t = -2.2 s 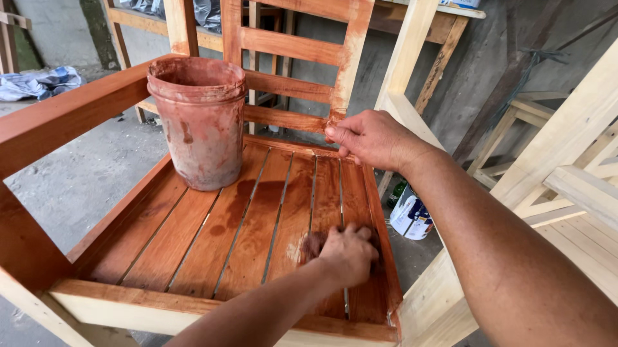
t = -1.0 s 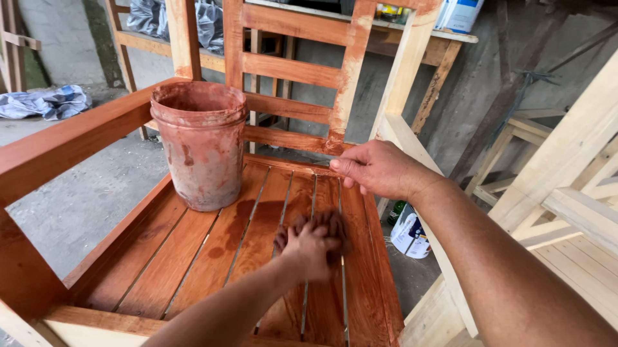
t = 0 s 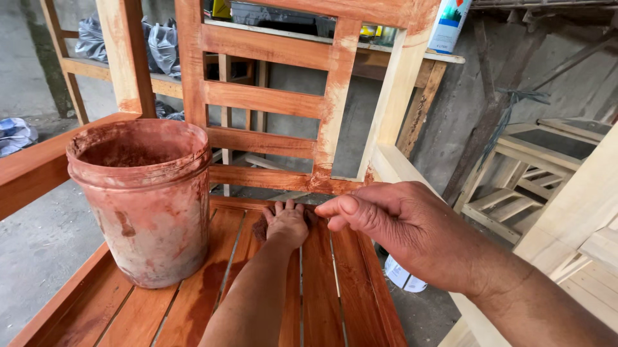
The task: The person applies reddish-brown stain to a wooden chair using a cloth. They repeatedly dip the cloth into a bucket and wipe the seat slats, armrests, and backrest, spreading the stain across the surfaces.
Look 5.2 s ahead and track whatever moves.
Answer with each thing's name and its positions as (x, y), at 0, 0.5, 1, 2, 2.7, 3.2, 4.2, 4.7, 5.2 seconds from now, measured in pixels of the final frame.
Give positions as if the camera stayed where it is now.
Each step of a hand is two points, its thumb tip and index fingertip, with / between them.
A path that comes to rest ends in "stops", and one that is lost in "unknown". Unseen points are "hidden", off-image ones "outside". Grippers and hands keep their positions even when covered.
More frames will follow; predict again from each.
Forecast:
brown stain-soaked cloth: (284, 221) (283, 255) outside (267, 225) (276, 273) outside outside outside outside
left hand: (304, 218)/(301, 205) (306, 271)/(303, 254) outside (280, 230)/(278, 215) (271, 304)/(288, 281) outside outside outside/(419, 335) outside
right hand: (347, 203)/(322, 212) (353, 180)/(332, 195) (354, 178)/(339, 194) (353, 194)/(337, 210) (354, 169)/(342, 187) (343, 179)/(336, 195) (343, 173)/(337, 191) (388, 143)/(365, 167) (388, 137)/(362, 162)

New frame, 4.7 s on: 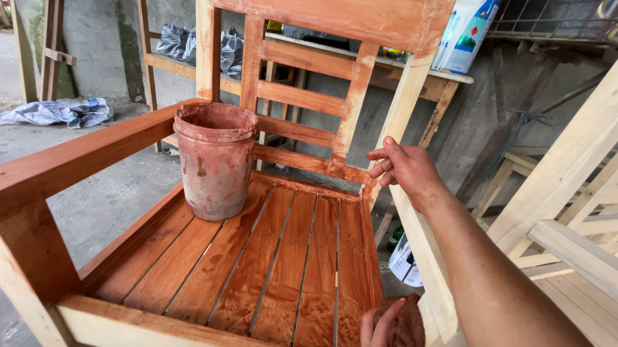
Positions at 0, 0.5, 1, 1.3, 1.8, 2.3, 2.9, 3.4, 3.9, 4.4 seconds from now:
brown stain-soaked cloth: (401, 323) (400, 322) (400, 319) (400, 315) (393, 315) (400, 310) (421, 261) (416, 240) (421, 261) (405, 199)
left hand: (398, 315)/(399, 296) (403, 337)/(399, 306) (396, 308)/(415, 293) (420, 285)/(438, 290) (405, 279)/(424, 285) (392, 268)/(397, 275) (420, 246)/(404, 224) (417, 224)/(407, 206) (426, 252)/(430, 234) (411, 195)/(420, 185)
right hand: (386, 138)/(370, 156) (386, 133)/(367, 152) (382, 140)/(367, 158) (387, 141)/(371, 159) (379, 138)/(361, 153) (427, 244)/(410, 233) (453, 230)/(437, 211) (475, 233)/(452, 207) (455, 233)/(455, 218) (432, 255)/(442, 248)

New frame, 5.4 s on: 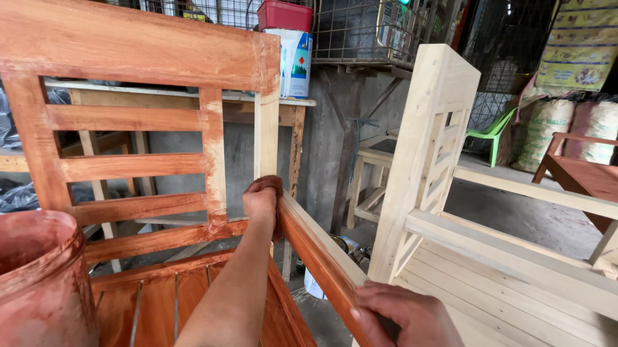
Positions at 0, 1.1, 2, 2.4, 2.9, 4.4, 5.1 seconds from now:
brown stain-soaked cloth: (269, 193) (351, 298) (275, 194) (280, 197) (301, 217) outside outside
left hand: (271, 179)/(266, 179) (384, 344)/(389, 313) (287, 191)/(288, 192) (295, 198)/(290, 201) (313, 221)/(315, 215) outside outside
right hand: (360, 314)/(362, 301) (376, 316)/(361, 245) (326, 343)/(315, 304) outside/(304, 312) outside/(328, 287) (497, 252)/(425, 240) (478, 232)/(416, 233)

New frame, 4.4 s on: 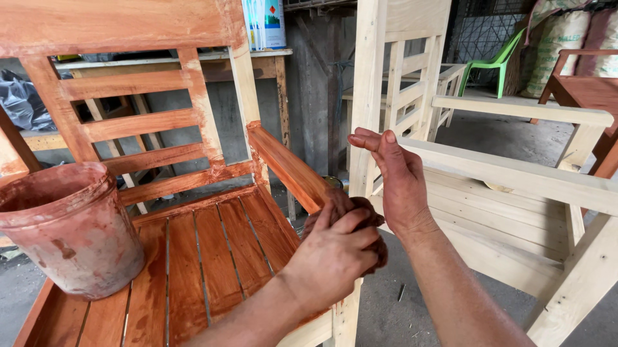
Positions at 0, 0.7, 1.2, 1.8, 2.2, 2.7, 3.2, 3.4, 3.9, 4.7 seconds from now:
brown stain-soaked cloth: (352, 229) (358, 222) (325, 187) (316, 192) (292, 164) (264, 140) (267, 152) (288, 168) (324, 218) (360, 223)
left hand: (360, 269)/(372, 261) (374, 261)/(381, 253) (320, 179)/(330, 171) (328, 203)/(322, 184) (286, 150)/(291, 147) (271, 123)/(267, 124) (283, 137)/(281, 140) (294, 156)/(294, 151) (317, 222)/(333, 201) (360, 241)/(377, 223)
right hand: (394, 135)/(356, 141) (383, 124)/(349, 137) (360, 147)/(330, 163) (335, 181)/(325, 167) (309, 197)/(312, 188) (293, 225)/(302, 211) (296, 197)/(296, 189) (305, 191)/(300, 182) (398, 160)/(351, 158) (401, 143)/(361, 147)

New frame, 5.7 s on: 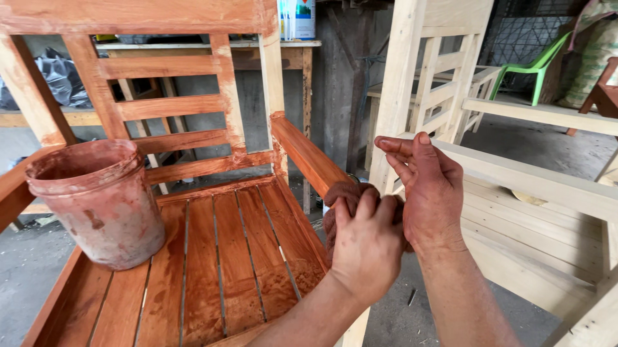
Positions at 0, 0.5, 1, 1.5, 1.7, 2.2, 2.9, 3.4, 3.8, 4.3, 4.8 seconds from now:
brown stain-soaked cloth: (352, 212) (345, 256) (233, 288) (151, 316) (151, 315) (144, 317) (115, 316) (103, 324) (140, 321) stops
stained plastic bucket: (99, 202) (99, 202) (99, 202) (99, 202) (99, 202) (99, 202) (110, 201) (102, 216) (104, 217) (141, 273) outside
left hand: (397, 241)/(402, 225) (349, 280)/(357, 272) (224, 263)/(224, 241) (203, 322)/(178, 287) (200, 319)/(178, 284) (220, 319)/(198, 285) (197, 300)/(190, 274) (185, 273)/(152, 249) (31, 203)/(32, 196) (117, 176)/(154, 162) (298, 337)/(327, 295)
right hand: (426, 136)/(392, 147) (381, 142)/(354, 151) (296, 149)/(270, 162) (180, 160)/(174, 158) (137, 180)/(149, 153) (118, 233)/(122, 182) (118, 213)/(113, 197) (135, 248)/(132, 239) (155, 249)/(154, 242) (210, 316)/(211, 285) outside

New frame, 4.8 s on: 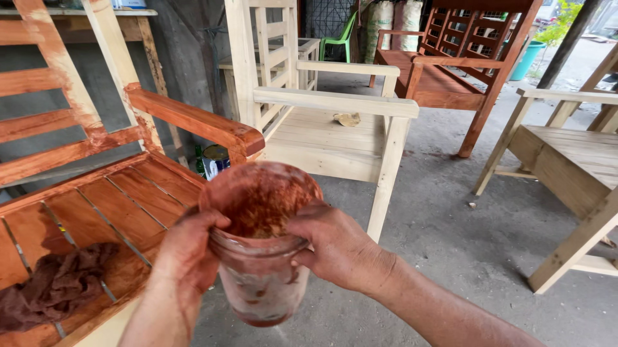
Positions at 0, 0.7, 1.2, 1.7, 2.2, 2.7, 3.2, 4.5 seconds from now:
brown stain-soaked cloth: (56, 285) (56, 285) (56, 285) (56, 285) (56, 285) (46, 279) (58, 271) outside
stained plastic bucket: (262, 241) (289, 295) (297, 288) (302, 275) (294, 256) stops
left hand: (226, 220)/(236, 195) (271, 290)/(264, 272) (289, 296)/(274, 277) (288, 283)/(276, 274) (225, 243)/(236, 238) (81, 274)/(55, 252) (115, 262)/(62, 239) outside
right hand: (295, 264)/(294, 244) (315, 295)/(316, 298) (322, 288)/(321, 289) (305, 294)/(303, 290) (232, 261)/(230, 249) (89, 281)/(82, 271) (143, 253)/(129, 255) (118, 258)/(114, 254)

